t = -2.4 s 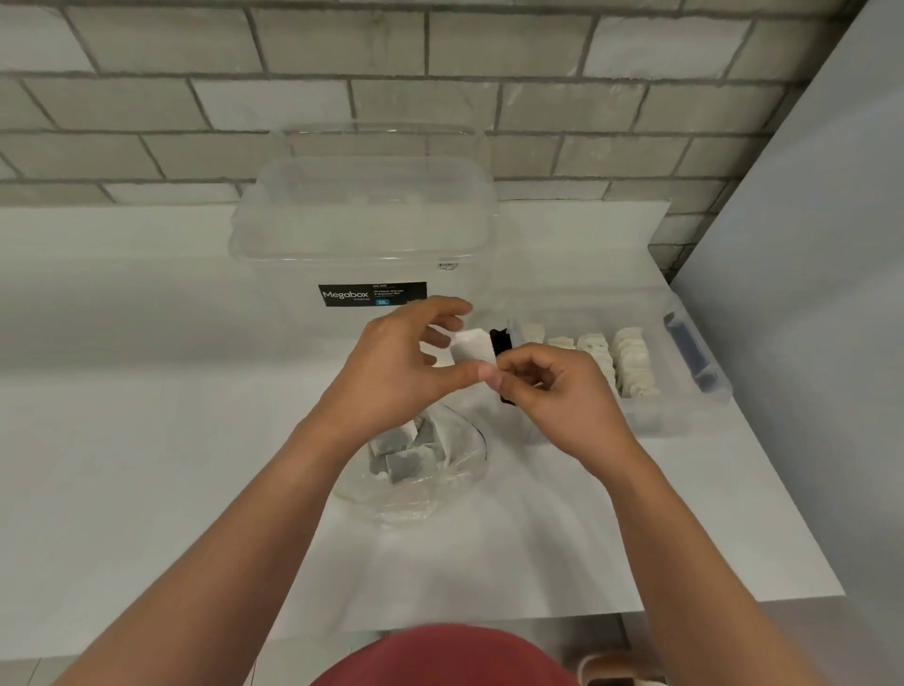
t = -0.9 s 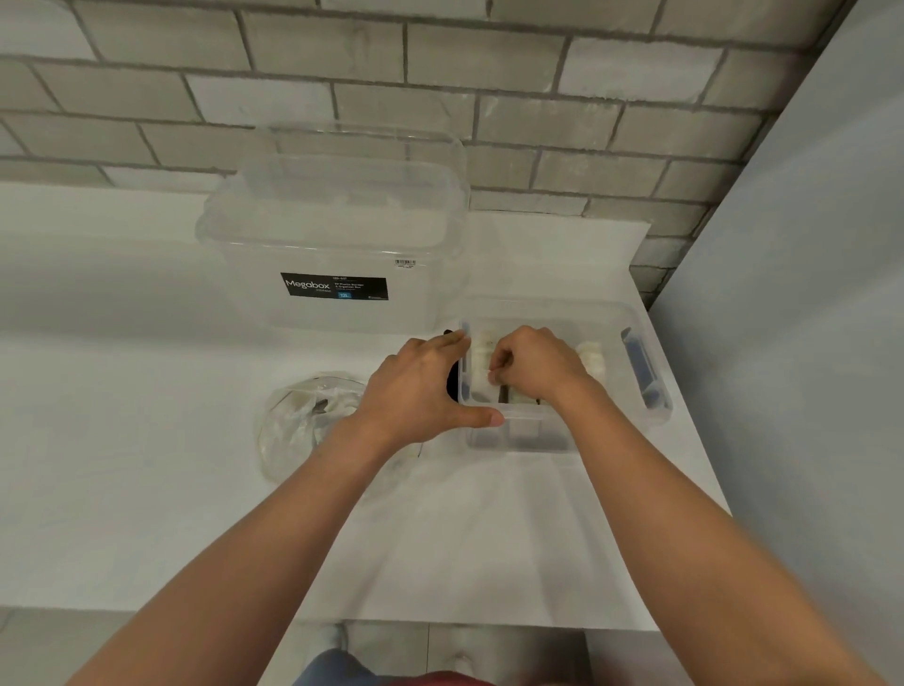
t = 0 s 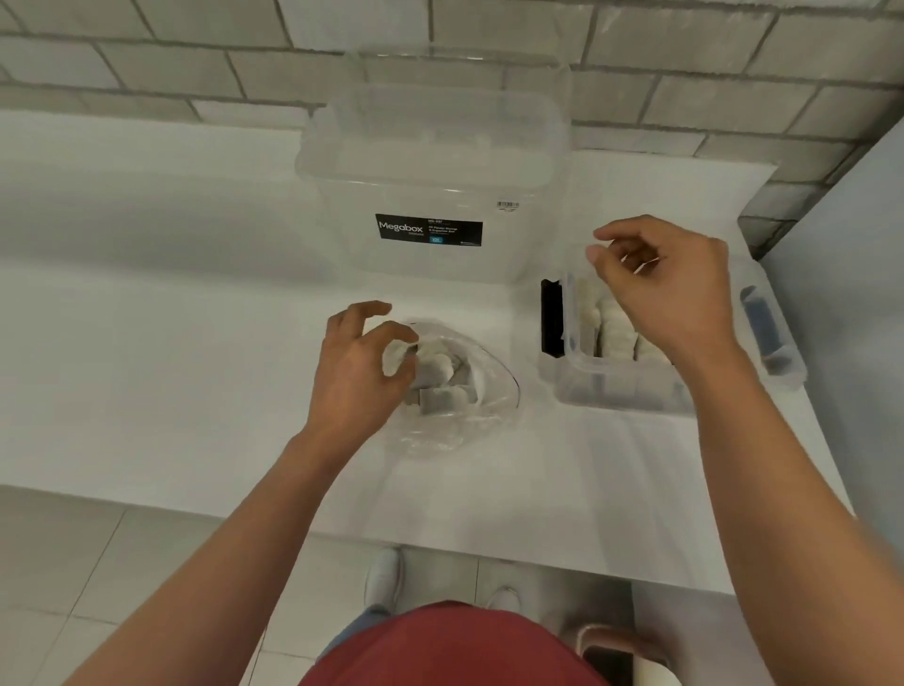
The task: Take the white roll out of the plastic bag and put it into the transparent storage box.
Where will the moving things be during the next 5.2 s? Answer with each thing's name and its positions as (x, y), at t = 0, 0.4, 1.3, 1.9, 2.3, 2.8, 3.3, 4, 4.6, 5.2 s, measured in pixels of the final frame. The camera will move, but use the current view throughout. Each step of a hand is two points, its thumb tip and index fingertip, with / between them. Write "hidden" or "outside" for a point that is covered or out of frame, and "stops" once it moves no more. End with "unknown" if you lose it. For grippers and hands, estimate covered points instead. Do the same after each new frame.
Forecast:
clear plastic bag: (449, 389) (404, 388) (399, 384) (430, 384) (434, 383) (423, 384) stops
small white sachet: hidden hidden (428, 371) (609, 275) (586, 339) hidden hidden hidden hidden hidden
small white sachet: hidden hidden hidden hidden hidden (439, 377) (465, 327) (619, 327) hidden hidden
left hand: (410, 358)/(411, 339) (397, 415)/(389, 375) (396, 416)/(393, 370) (434, 386)/(426, 397) (439, 388)/(423, 402) (418, 378)/(424, 379) (461, 343)/(456, 321) (601, 359)/(594, 341) (594, 370)/(587, 355) (425, 377)/(427, 359)
right hand: (598, 247)/(598, 235) (453, 384)/(450, 401) (456, 362)/(450, 361) (653, 273)/(641, 262) (616, 332)/(597, 335) (603, 299)/(594, 296) (479, 316)/(472, 302) (633, 307)/(628, 307) (598, 353)/(589, 350) (555, 335)/(551, 310)

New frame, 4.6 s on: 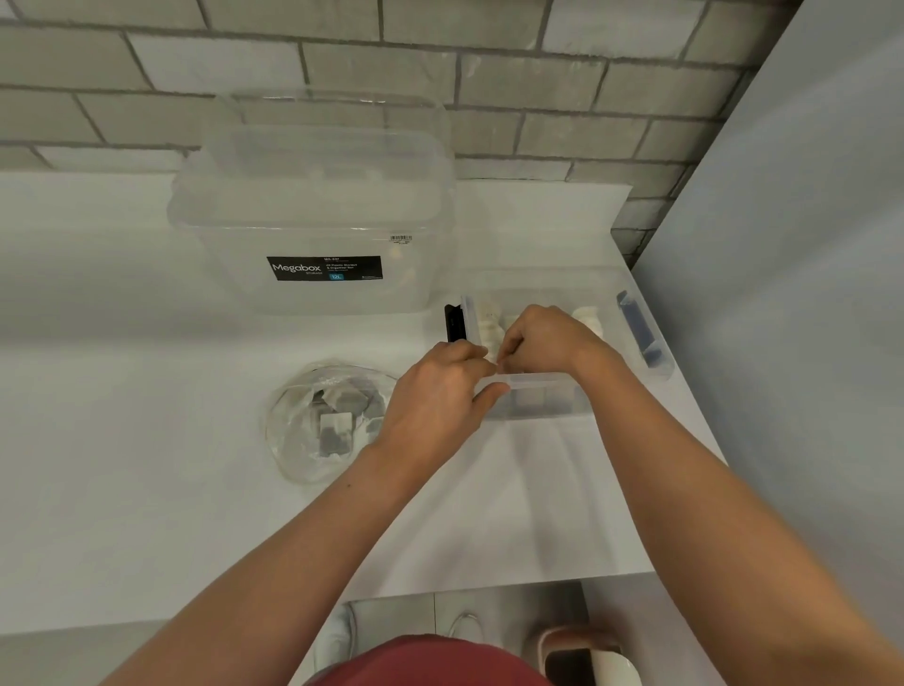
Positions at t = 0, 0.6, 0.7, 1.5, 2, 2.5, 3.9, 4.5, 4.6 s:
clear plastic bag: (328, 421) (328, 421) (328, 421) (290, 447) (292, 445) (329, 442) (331, 430) stops
small white sachet: hidden hidden hidden hidden (343, 420) (362, 419) (521, 283) (521, 319) (520, 319)
small white sachet: hidden hidden hidden hidden hidden hidden (362, 338) (413, 349) (424, 348)
left hand: (499, 387)/(491, 374) (337, 420)/(336, 400) (307, 434)/(303, 410) (298, 475)/(294, 415) (292, 443)/(303, 417) (303, 419)/(315, 424) (341, 332)/(351, 334) (388, 343)/(396, 344) (396, 342)/(405, 344)
right hand: (505, 369)/(497, 367) (454, 361)/(447, 338) (408, 388)/(398, 369) (327, 452)/(321, 446) (361, 419)/(365, 419) (380, 424)/(375, 417) (549, 277)/(542, 274) (535, 299)/(537, 298) (528, 297)/(541, 294)

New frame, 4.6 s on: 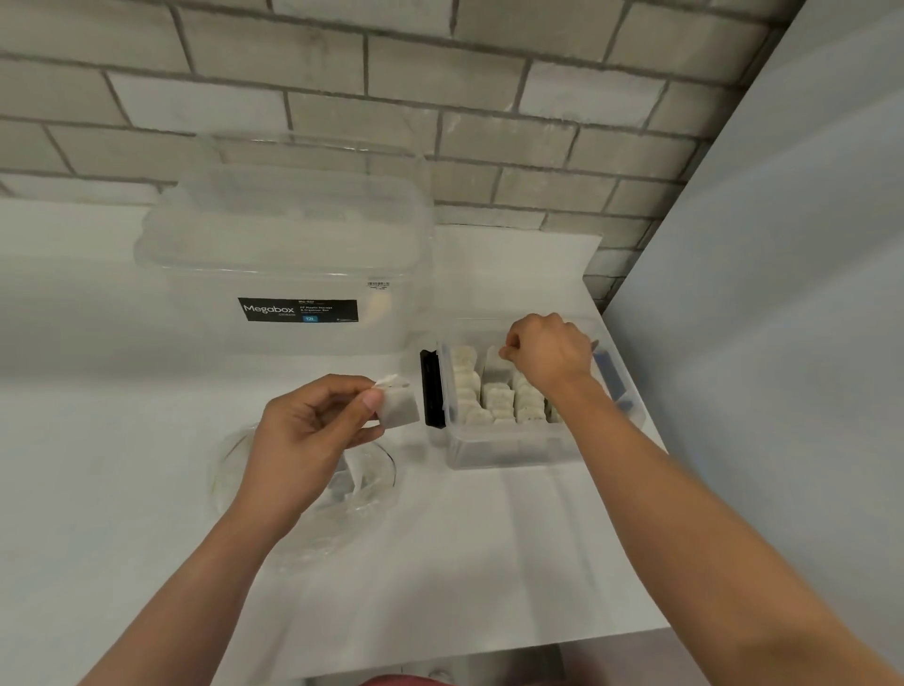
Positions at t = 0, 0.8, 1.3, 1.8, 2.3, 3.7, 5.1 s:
small white sachet: (397, 403) (496, 377) (503, 377) (502, 378) (474, 385) hidden hidden
small white sachet: hidden hidden hidden hidden hidden (258, 413) (502, 384)
left hand: (369, 395)/(378, 396) (480, 393)/(472, 363) (492, 422)/(458, 365) (487, 422)/(460, 365) (271, 467)/(260, 452) (261, 430)/(276, 411) (462, 430)/(464, 432)
right hand: (504, 344)/(516, 341) (513, 364)/(506, 362) (515, 370)/(512, 365) (512, 353)/(521, 351) (321, 459)/(315, 455) (290, 417)/(285, 400) (512, 370)/(509, 373)

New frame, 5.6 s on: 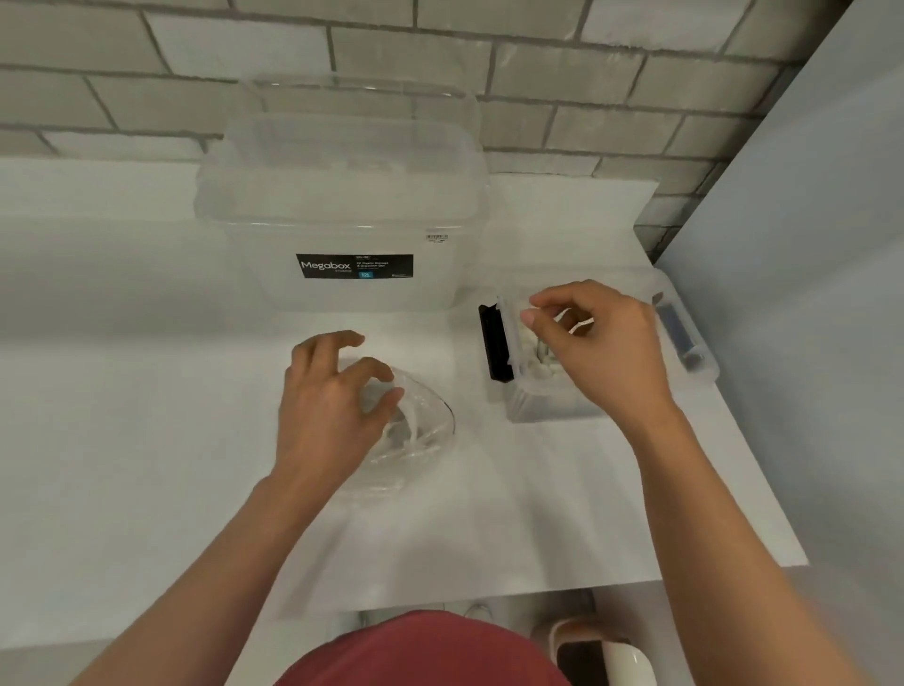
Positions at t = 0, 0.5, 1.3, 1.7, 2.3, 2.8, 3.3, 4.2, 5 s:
clear plastic bag: (395, 431) (361, 423) (369, 436) stops
small white sachet: hidden hidden (367, 391) (368, 368) (375, 384) (411, 341) (568, 291) (574, 348) (574, 348)
small white sachet: hidden hidden hidden (363, 364) (349, 338) (385, 337) (431, 345) (480, 343) (576, 318)
left hand: (394, 394)/(384, 383) (309, 417)/(348, 370) (353, 421)/(358, 375) (352, 370)/(363, 357) (338, 346)/(345, 343) (397, 367)/(389, 336) (439, 372)/(437, 351) (488, 373)/(480, 350) (560, 363)/(547, 332)
right hand: (531, 313)/(533, 304) (392, 412)/(384, 414) (388, 383)/(374, 379) (381, 363)/(370, 347) (401, 372)/(392, 368) (413, 358)/(423, 332) (593, 273)/(588, 267) (581, 304)/(583, 296) (604, 296)/(594, 298)

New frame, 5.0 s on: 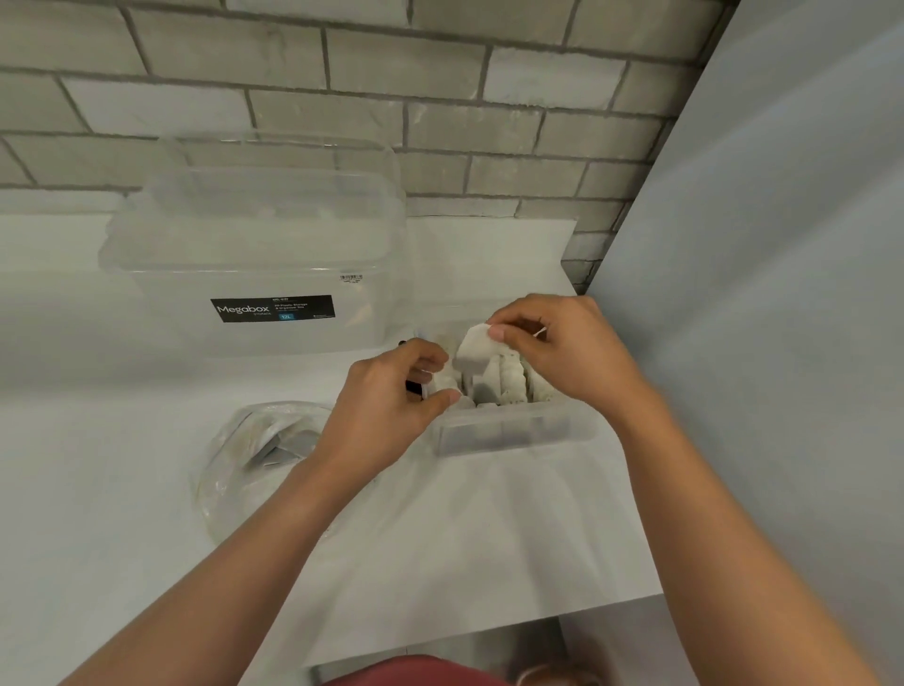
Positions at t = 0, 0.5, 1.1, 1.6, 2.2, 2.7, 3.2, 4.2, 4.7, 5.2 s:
clear plastic bag: (268, 467) (268, 467) (268, 467) (278, 473) (236, 483) (242, 478) (242, 478) (242, 478) (255, 475) (251, 477)
small white sachet: (475, 349) (489, 388) (477, 388) (466, 389) (466, 389) hidden hidden hidden hidden hidden
small white sachet: hidden hidden hidden hidden (267, 422) (301, 404) (493, 379) hidden hidden hidden
left hand: (459, 393)/(447, 364) (450, 415)/(446, 412) (298, 447)/(292, 431) (251, 482)/(282, 424) (265, 459)/(273, 403) (309, 419)/(312, 394) (455, 410)/(427, 349) (262, 466)/(254, 441) (221, 468)/(253, 416) (232, 466)/(253, 414)
right hand: (496, 326)/(489, 329) (497, 371)/(493, 375) (397, 368)/(391, 354) (329, 452)/(317, 440) (286, 415)/(281, 405) (318, 387)/(312, 383) (515, 358)/(505, 360) (348, 403)/(344, 388) (302, 449)/(298, 441) (294, 434)/(284, 437)

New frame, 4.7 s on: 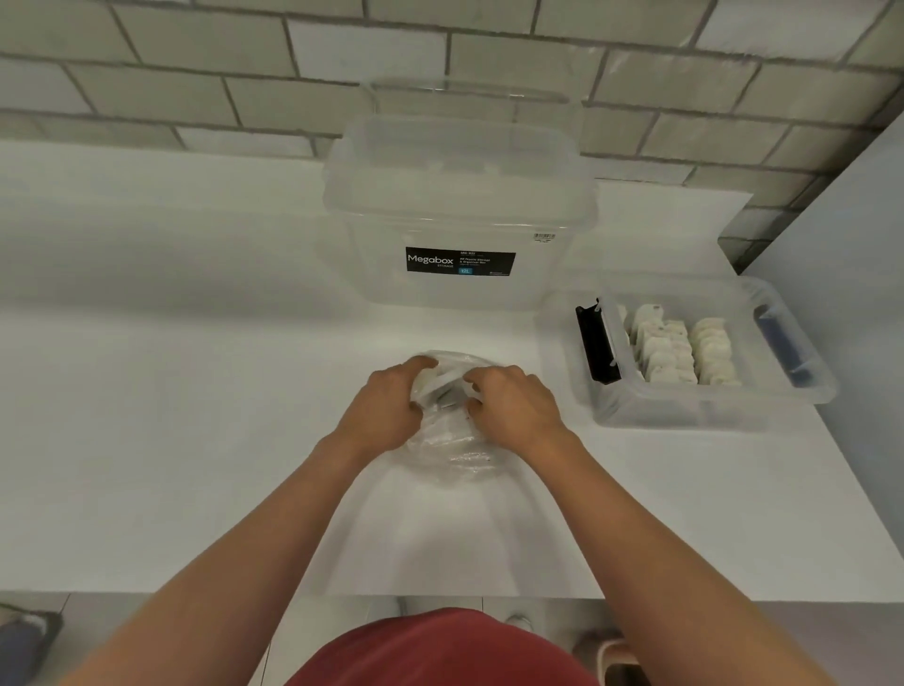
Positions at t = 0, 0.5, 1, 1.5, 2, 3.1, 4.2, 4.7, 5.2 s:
small white sachet: hidden (442, 387) (465, 348) (524, 324) (657, 345) (674, 366) hidden hidden hidden
small white sachet: hidden hidden hidden hidden hidden hidden hidden (433, 383) (457, 344)
left hand: (409, 406)/(433, 363) (417, 406)/(433, 360) (463, 356)/(468, 344) (527, 356)/(527, 333) (626, 355)/(638, 336) (643, 393)/(642, 371) (393, 392)/(415, 351) (396, 388)/(420, 357) (434, 370)/(426, 329)
right hand: (477, 400)/(469, 391) (476, 385)/(463, 386) (492, 354)/(491, 346) (526, 353)/(527, 350) (686, 336)/(680, 337) (695, 356)/(690, 358) (409, 410)/(426, 386) (447, 397)/(444, 396) (480, 368)/(477, 361)

